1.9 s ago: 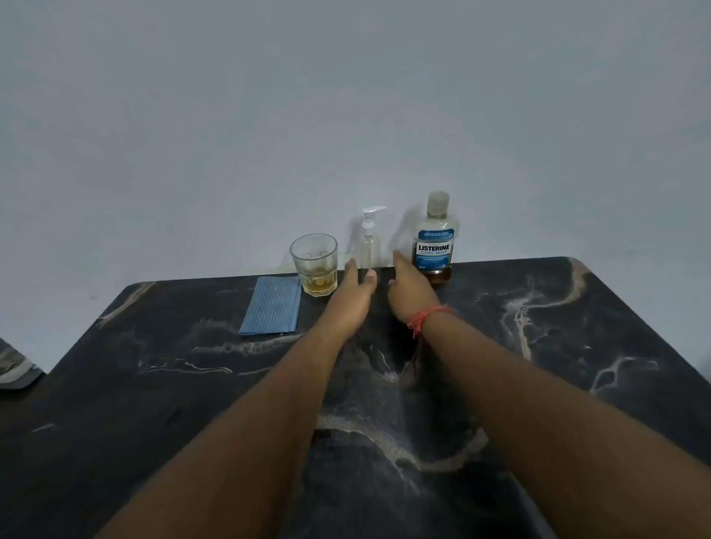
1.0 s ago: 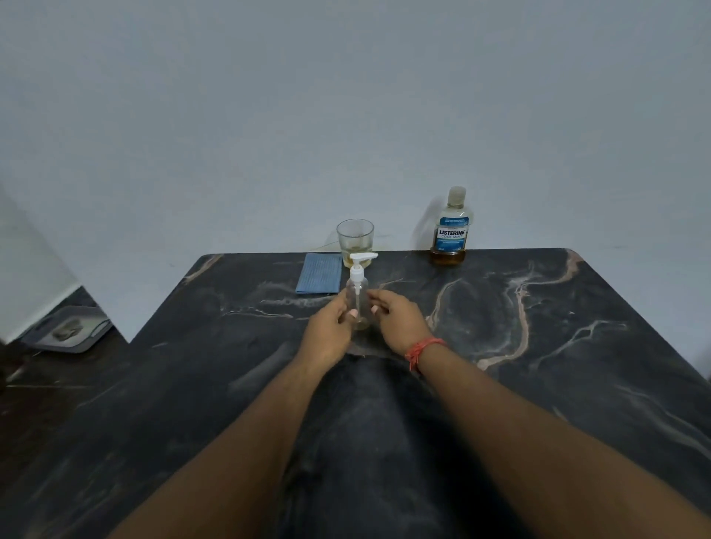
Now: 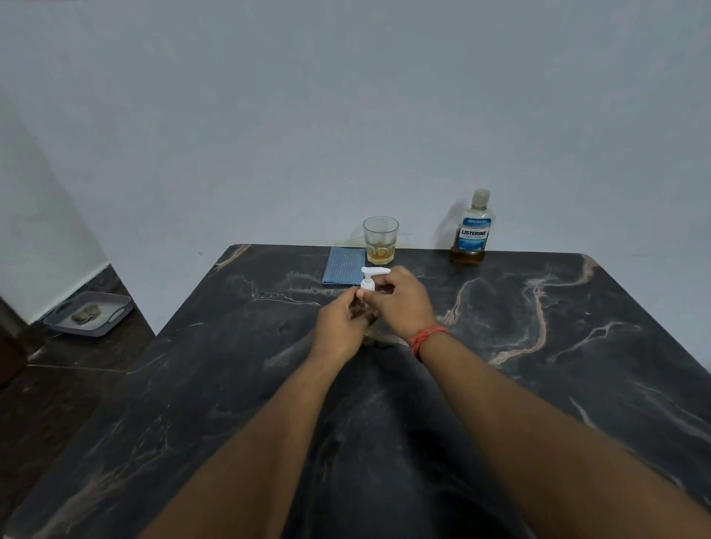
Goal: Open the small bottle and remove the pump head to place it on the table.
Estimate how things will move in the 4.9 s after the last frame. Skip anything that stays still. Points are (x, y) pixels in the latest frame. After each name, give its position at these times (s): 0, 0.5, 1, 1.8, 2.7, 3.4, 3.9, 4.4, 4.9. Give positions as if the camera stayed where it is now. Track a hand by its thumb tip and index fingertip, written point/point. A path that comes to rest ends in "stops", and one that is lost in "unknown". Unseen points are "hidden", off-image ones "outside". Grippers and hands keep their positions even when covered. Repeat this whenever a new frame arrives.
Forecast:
small clear bottle: (366, 312) (366, 312) (365, 313) (365, 313) (364, 313) (352, 299) (350, 296) (347, 294) (340, 293)
white pump head with tube: (369, 281) (369, 280) (367, 280) (369, 281) (371, 269) (426, 235) (388, 281) (382, 298) (376, 300)
left hand: (371, 311)/(371, 287) (378, 309)/(372, 288) (380, 311)/(376, 288) (381, 309)/(376, 291) (380, 309)/(375, 288) (361, 286)/(351, 269) (357, 286)/(349, 269) (355, 287)/(342, 265) (348, 288)/(338, 267)
right hand: (360, 292)/(370, 284) (360, 289)/(368, 279) (365, 291)/(379, 259) (368, 291)/(373, 259) (366, 282)/(380, 254) (420, 234)/(437, 221) (381, 283)/(388, 271) (373, 300)/(384, 296) (367, 298)/(379, 290)

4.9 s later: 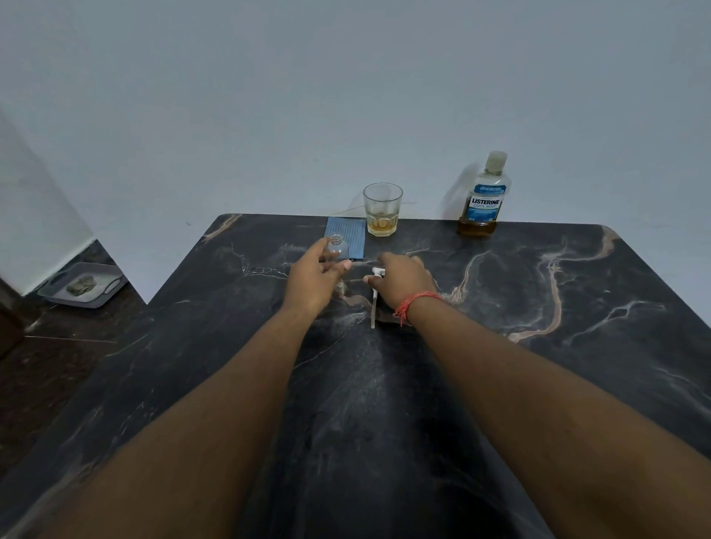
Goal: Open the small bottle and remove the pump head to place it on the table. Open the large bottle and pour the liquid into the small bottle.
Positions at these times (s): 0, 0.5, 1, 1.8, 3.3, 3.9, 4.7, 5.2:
Listerine mouthwash bottle: (484, 203) (484, 203) (484, 203) (484, 203) (477, 287) (484, 298) stops
translucent white bottle cap: (495, 162) (495, 162) (495, 162) (495, 162) (488, 237) (493, 246) stops
left hand: (346, 264)/(335, 241) (339, 255)/(307, 228) (392, 307)/(367, 246) (473, 265)/(451, 223) (456, 300)/(447, 266) (500, 300)/(460, 250) (492, 288)/(471, 251) (493, 287)/(473, 252)
right hand: (367, 275)/(380, 265) (389, 271)/(400, 245) (446, 303)/(471, 253) (500, 273)/(525, 240) (508, 303)/(493, 281) (511, 241)/(511, 224) (498, 253)/(465, 239) (493, 254)/(478, 212)

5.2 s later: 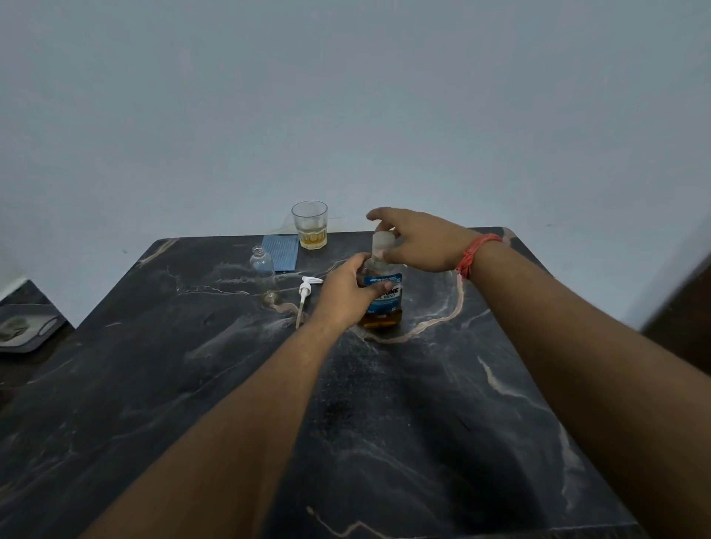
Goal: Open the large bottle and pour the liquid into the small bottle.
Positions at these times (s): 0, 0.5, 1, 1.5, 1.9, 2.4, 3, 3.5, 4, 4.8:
Listerine mouthwash bottle: (383, 289) (383, 290) (383, 290) (382, 290) (370, 282) (370, 283) (369, 284) (369, 284) (368, 283) (361, 286)
translucent white bottle cap: (383, 243) (383, 242) (384, 237) (421, 234) (429, 293) (428, 307) (423, 308) hidden hidden hidden
left hand: (389, 281)/(374, 253) (388, 281)/(372, 251) (389, 282)/(373, 254) (390, 282)/(374, 255) (377, 274)/(361, 244) (367, 285)/(349, 251) (303, 330)/(279, 282) (266, 323)/(233, 285) (276, 288)/(238, 260) (275, 287)/(266, 268)
right hand: (380, 252)/(369, 218) (376, 247)/(377, 229) (380, 238)/(373, 227) (418, 230)/(411, 217) (430, 290)/(427, 282) (427, 305)/(430, 282) (405, 306)/(429, 266) (391, 309)/(422, 268) (378, 300)/(389, 266) (362, 297)/(362, 275)

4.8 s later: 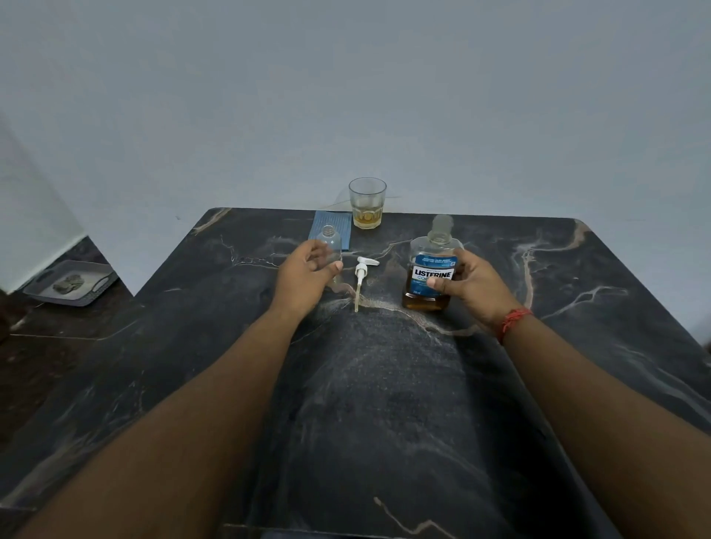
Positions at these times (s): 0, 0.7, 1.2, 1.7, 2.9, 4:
small clear bottle: (330, 256) (384, 330) (381, 335) (385, 330) (380, 329) (379, 329)
Listerine mouthwash bottle: (432, 272) (463, 315) (467, 331) (461, 320) (457, 301) (459, 291)
left hand: (337, 266)/(328, 246) (390, 344)/(383, 313) (388, 350)/(381, 313) (390, 347)/(385, 310) (390, 344)/(382, 310) (392, 343)/(385, 315)
right hand: (430, 284)/(431, 261) (458, 322)/(464, 286) (466, 336)/(467, 288) (468, 328)/(456, 272) (478, 306)/(451, 253) (486, 289)/(445, 242)

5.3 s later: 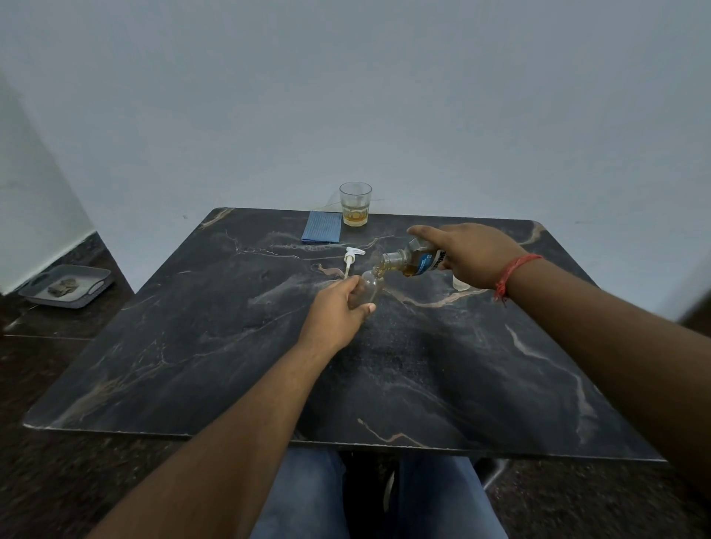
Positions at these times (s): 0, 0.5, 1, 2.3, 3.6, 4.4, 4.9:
Listerine mouthwash bottle: (424, 259) (424, 258) (424, 259) (424, 257) (421, 271) (430, 286) (431, 288)
left hand: (374, 306)/(369, 289) (373, 306)/(369, 287) (372, 306)/(367, 281) (373, 306)/(367, 281) (374, 307)/(370, 288) (368, 305)/(363, 281) (369, 305)/(353, 271)
right hand: (451, 258)/(413, 220) (451, 258)/(413, 220) (451, 257)/(412, 219) (449, 254)/(409, 216) (433, 282)/(421, 239) (428, 293)/(436, 264) (433, 305)/(438, 271)

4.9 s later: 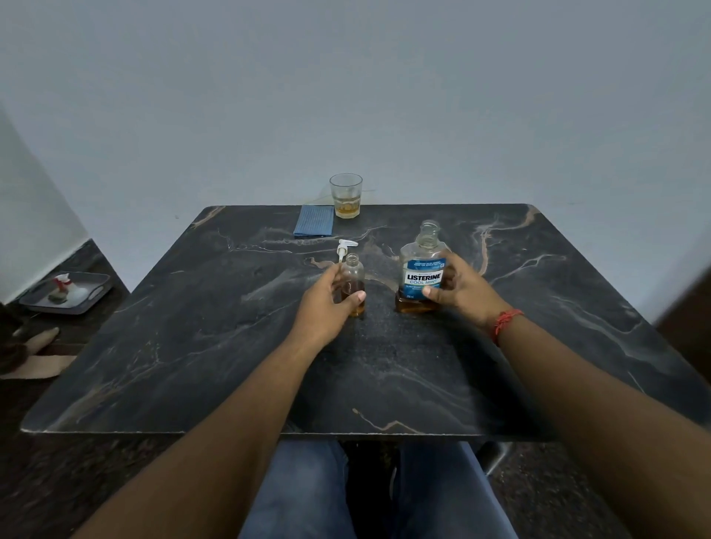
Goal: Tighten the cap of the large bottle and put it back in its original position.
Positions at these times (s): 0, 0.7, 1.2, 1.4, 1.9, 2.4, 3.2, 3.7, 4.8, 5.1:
translucent white bottle cap: (454, 269) (454, 269) (452, 266) (454, 267) (470, 273) (463, 235) (438, 212) (432, 227) stops
left hand: (361, 295)/(344, 263) (358, 297)/(335, 260) (361, 296)/(339, 260) (361, 297)/(338, 259) (356, 293)/(334, 259) (399, 270)/(381, 236) (434, 256)/(426, 234) stops
right hand: (425, 293)/(429, 258) (466, 278)/(476, 261) (455, 268)/(449, 263) (456, 269)/(454, 265) (466, 279)/(470, 266) (459, 236)/(465, 219) (436, 219)/(434, 196) (429, 235)/(429, 214) (431, 231)/(426, 219) (419, 232)/(439, 224)

